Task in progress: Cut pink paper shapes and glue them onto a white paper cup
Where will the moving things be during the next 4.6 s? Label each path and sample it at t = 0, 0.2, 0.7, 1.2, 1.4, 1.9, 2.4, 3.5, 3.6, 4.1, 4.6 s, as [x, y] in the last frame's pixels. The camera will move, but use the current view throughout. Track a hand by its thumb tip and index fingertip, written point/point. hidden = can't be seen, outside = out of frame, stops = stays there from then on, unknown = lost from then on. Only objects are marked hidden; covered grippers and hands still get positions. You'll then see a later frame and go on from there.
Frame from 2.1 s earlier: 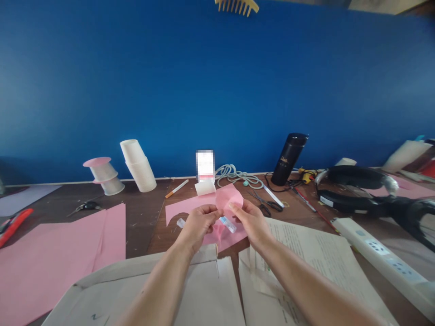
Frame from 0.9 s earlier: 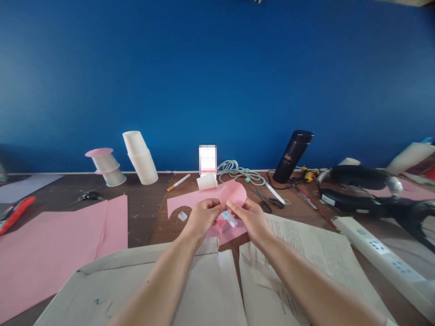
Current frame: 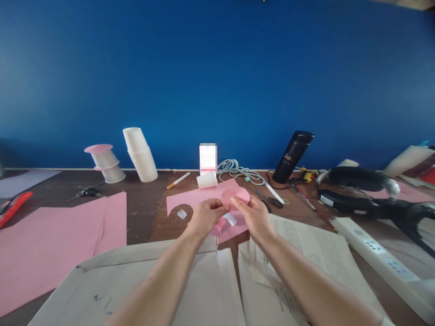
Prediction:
pink paper circle: [235, 198] [234, 199] [235, 200] [224, 198] [226, 199] [229, 197] [229, 196] [227, 193] [227, 192] [230, 197] [232, 199]
left hand: [231, 206]/[228, 210] [232, 205]/[227, 211] [232, 206]/[226, 213] [213, 199]/[217, 197] [213, 201]/[220, 198] [204, 186]/[213, 190] [223, 199]/[221, 203] [219, 194]/[217, 201] [218, 194]/[216, 201] [221, 197]/[218, 203] [222, 200]/[220, 205]
right hand: [235, 198]/[232, 199] [234, 199]/[232, 201] [235, 197]/[233, 199] [250, 187]/[237, 194] [240, 193]/[234, 195] [240, 198]/[237, 186] [234, 200]/[230, 187] [239, 193]/[233, 187] [238, 194]/[231, 189] [237, 194]/[233, 183] [238, 194]/[234, 187]

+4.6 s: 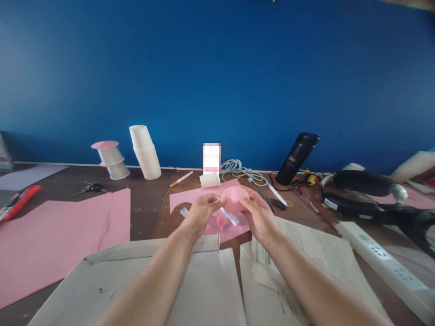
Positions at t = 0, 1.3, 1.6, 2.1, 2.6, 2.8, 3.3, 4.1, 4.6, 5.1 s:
right hand: [242, 194]/[238, 186] [239, 196]/[237, 193] [238, 196]/[235, 193] [236, 198]/[234, 193] [238, 198]/[236, 192] [238, 198]/[237, 193] [238, 198]/[237, 192] [238, 199]/[238, 192] [236, 199]/[235, 196] [246, 191]/[239, 192]

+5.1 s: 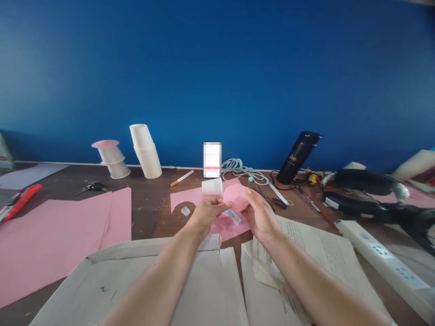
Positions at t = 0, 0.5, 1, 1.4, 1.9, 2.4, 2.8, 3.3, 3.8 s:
pink paper circle: [235, 197] [235, 199] [236, 199] [235, 199] [240, 197] [240, 196] [240, 196] [229, 189] [220, 185]
left hand: [232, 203]/[227, 208] [233, 204]/[227, 208] [234, 204]/[232, 208] [234, 203]/[234, 205] [224, 195]/[228, 199] [228, 202]/[230, 203] [231, 204]/[231, 202] [223, 196]/[220, 197] [218, 192]/[217, 193]
right hand: [247, 190]/[240, 191] [244, 192]/[240, 192] [237, 198]/[237, 200] [238, 197]/[239, 201] [240, 197]/[239, 191] [241, 195]/[239, 192] [241, 195]/[240, 193] [241, 195]/[240, 193] [230, 215]/[230, 207]

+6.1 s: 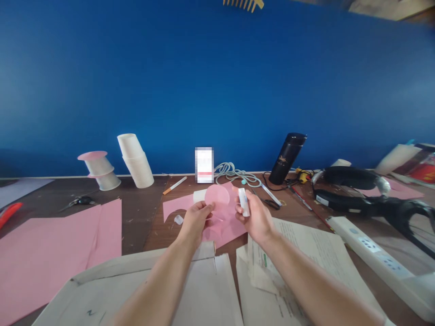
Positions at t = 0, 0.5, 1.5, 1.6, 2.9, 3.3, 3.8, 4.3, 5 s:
pink paper circle: [217, 197] [220, 207] [218, 199] [217, 199] [212, 195] [212, 195] [209, 195] [205, 189] [201, 190]
white and blue glue stick: [243, 203] [237, 199] [233, 206] [232, 207] [225, 209] [226, 208] [223, 208] [210, 218] [202, 224]
left hand: [216, 202]/[210, 209] [218, 211]/[214, 215] [216, 205]/[212, 210] [216, 205]/[212, 210] [212, 202]/[209, 206] [211, 201]/[209, 206] [210, 200]/[207, 204] [207, 197]/[211, 204] [204, 198]/[202, 211]

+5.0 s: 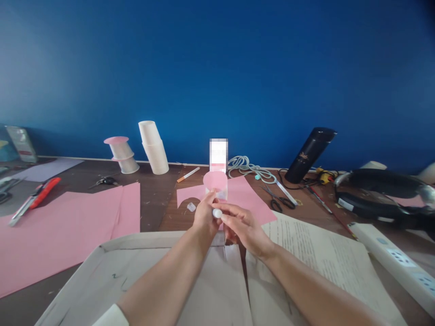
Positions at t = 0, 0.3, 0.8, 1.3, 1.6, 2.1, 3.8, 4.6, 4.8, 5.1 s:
pink paper circle: [215, 181] [215, 180] [216, 180] [216, 180] [216, 180] [221, 180] [242, 189] [245, 191] stops
white and blue glue stick: [217, 213] [218, 215] [219, 216] [218, 216] [218, 218] [217, 214] [229, 227] [230, 232] stops
left hand: [217, 188]/[215, 201] [216, 189]/[216, 201] [216, 188]/[216, 202] [216, 187]/[215, 201] [216, 187]/[216, 202] [221, 188]/[218, 194] [241, 199]/[239, 198] [244, 201]/[241, 204] stops
right hand: [222, 215]/[213, 204] [223, 216]/[214, 208] [222, 216]/[215, 210] [221, 216]/[214, 210] [220, 216]/[214, 211] [245, 194]/[239, 198] [243, 202]/[242, 198] stops

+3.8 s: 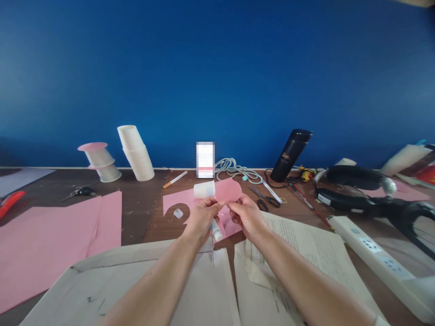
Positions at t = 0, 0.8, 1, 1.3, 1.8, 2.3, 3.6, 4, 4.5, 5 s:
pink paper circle: [228, 191] [231, 194] [231, 194] [229, 194] [218, 190] [222, 191] [228, 200] [218, 191] [206, 189] [204, 188]
white and blue glue stick: [215, 231] [217, 236] [217, 236] [217, 235] [211, 224] [213, 229] [214, 238] [209, 227] [204, 221] [205, 222]
left hand: [227, 202]/[226, 201] [230, 204]/[227, 207] [230, 204]/[228, 207] [227, 203]/[226, 207] [220, 200]/[215, 203] [222, 201]/[220, 203] [224, 206]/[227, 209] [218, 201]/[214, 205] [209, 197]/[206, 202] [209, 197]/[205, 200]
right hand: [229, 205]/[229, 201] [230, 206]/[229, 203] [230, 205]/[229, 201] [231, 202]/[230, 201] [224, 204]/[223, 200] [226, 203]/[226, 201] [229, 206]/[226, 202] [229, 202]/[229, 200] [211, 223]/[206, 214] [211, 224]/[205, 215]

